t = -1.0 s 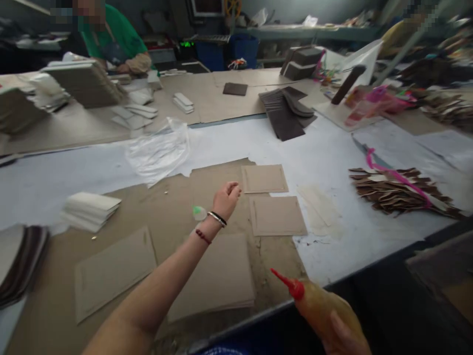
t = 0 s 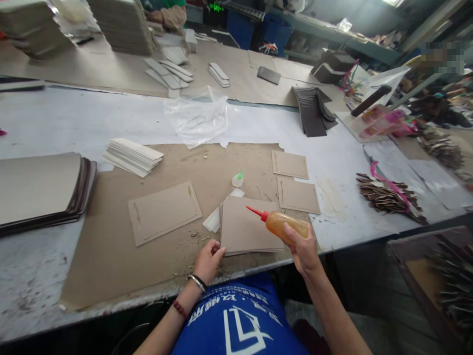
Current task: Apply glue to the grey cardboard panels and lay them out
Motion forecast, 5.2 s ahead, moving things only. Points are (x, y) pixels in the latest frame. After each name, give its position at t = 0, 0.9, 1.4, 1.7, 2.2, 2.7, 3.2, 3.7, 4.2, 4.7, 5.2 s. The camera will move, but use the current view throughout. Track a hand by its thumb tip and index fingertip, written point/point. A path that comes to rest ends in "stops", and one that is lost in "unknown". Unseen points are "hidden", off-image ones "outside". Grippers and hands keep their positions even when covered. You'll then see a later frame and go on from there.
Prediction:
glue bottle with red nozzle: (286, 227) (260, 234) (258, 213) (261, 211) (286, 215) (266, 212) (288, 215) (307, 219) (313, 235) (322, 257) (295, 229)
left hand: (226, 248)/(221, 252) (223, 251)/(220, 250) (223, 251)/(220, 250) (224, 250)/(221, 250) (226, 249)/(221, 250) (227, 249)/(221, 251) (228, 247)/(222, 251) (228, 248)/(222, 250) (229, 249)/(222, 249) (228, 250)/(221, 249) (225, 232)/(224, 225)
right hand: (283, 226)/(293, 222) (256, 238)/(268, 225) (253, 215)/(266, 205) (256, 213)/(269, 203) (281, 216)/(295, 209) (263, 214)/(274, 206) (285, 216)/(297, 210) (301, 218)/(315, 214) (310, 237)/(321, 230) (318, 259)/(328, 250) (298, 225)/(300, 224)

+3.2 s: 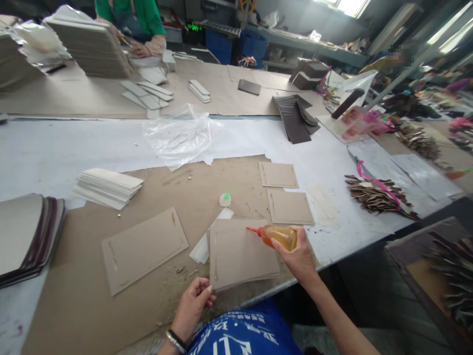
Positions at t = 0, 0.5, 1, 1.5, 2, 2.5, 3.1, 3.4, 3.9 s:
glue bottle with red nozzle: (279, 238) (299, 239) (308, 257) (319, 283) (288, 252) (288, 252) (299, 258) (311, 257) (307, 255)
grey cardboard panel: (242, 252) (243, 252) (243, 254) (243, 255) (244, 253) (245, 257) (169, 211) (209, 169) (232, 172)
left hand: (216, 285)/(211, 288) (216, 285)/(211, 287) (218, 287)/(211, 285) (217, 287)/(210, 284) (213, 265)/(212, 254) (218, 262)/(217, 262) (131, 233)/(127, 230) (189, 176)/(187, 174) (205, 171)/(206, 175)
right hand: (275, 240)/(288, 231) (293, 239)/(307, 232) (304, 260)/(315, 251) (315, 286)/(325, 273) (291, 248)/(294, 244) (294, 247)/(290, 241) (305, 251)/(300, 248) (319, 252)/(310, 249) (314, 251)/(307, 247)

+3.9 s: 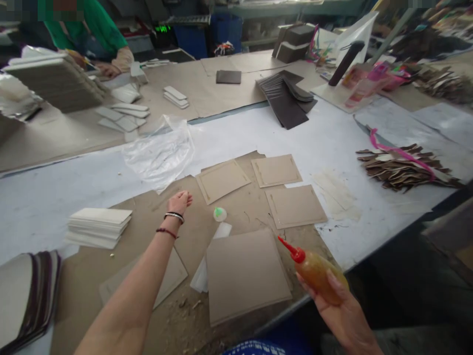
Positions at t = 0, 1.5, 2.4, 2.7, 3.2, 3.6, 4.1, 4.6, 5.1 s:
glue bottle with red nozzle: (319, 275) (297, 301) (338, 317) (355, 317) (340, 301) (305, 293) (234, 282) (228, 273) (241, 301)
grey cardboard panel: (246, 273) (244, 277) (247, 292) (216, 285) (235, 282) (236, 281) (236, 280) (234, 283) (235, 277)
left hand: (189, 190)/(191, 194) (215, 309)/(214, 314) (210, 341)/(222, 319) (171, 302)/(177, 288) (196, 263)/(200, 267) unknown
right hand: (326, 271)/(318, 263) (299, 303)/(299, 283) (347, 315)/(332, 294) (369, 318)/(350, 290) (349, 299)/(336, 280) (307, 293)/(308, 275) (228, 291)/(246, 263) (222, 281)/(239, 257) (234, 310)/(250, 281)

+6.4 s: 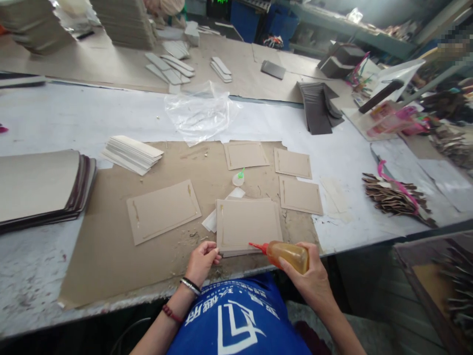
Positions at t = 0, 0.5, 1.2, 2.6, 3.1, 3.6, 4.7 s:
glue bottle with red nozzle: (287, 256) (316, 263) (307, 220) hidden (295, 242) (302, 246) (292, 241)
right hand: (283, 259)/(297, 248) (311, 263)/(324, 256) (302, 221)/(316, 217) unknown

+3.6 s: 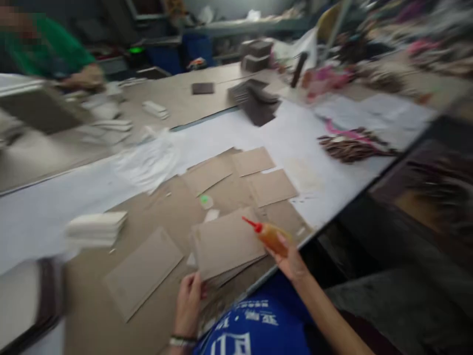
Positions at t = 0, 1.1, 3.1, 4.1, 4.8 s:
glue bottle with red nozzle: (274, 240) (267, 238) (343, 232) (275, 235) (264, 227)
grey cardboard panel: hidden (226, 239) (291, 222) (296, 222) (296, 222)
right hand: (276, 237)/(270, 232) (270, 232)/(268, 228) (354, 230)/(343, 225) (281, 230)/(276, 226) (269, 221)/(268, 217)

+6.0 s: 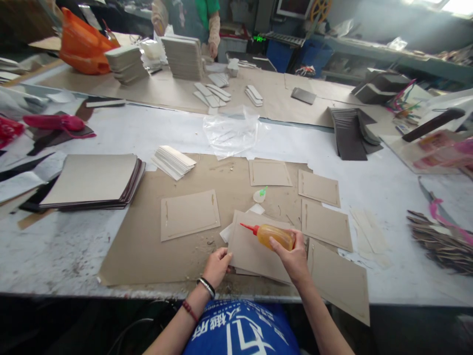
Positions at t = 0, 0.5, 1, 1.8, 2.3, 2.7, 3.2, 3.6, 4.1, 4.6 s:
glue bottle with red nozzle: (275, 238) (271, 233) (272, 257) (288, 283) (316, 300) (336, 310) (334, 269) (334, 267) (321, 274) (313, 274)
right hand: (272, 240)/(285, 231) (267, 233)/(281, 226) (269, 258)/(281, 249) (285, 285)/(299, 273) (313, 298)/(328, 293) (332, 308)/(348, 303) (329, 267)/(346, 265) (329, 267)/(344, 262) (326, 272)/(321, 264) (317, 272)/(315, 265)

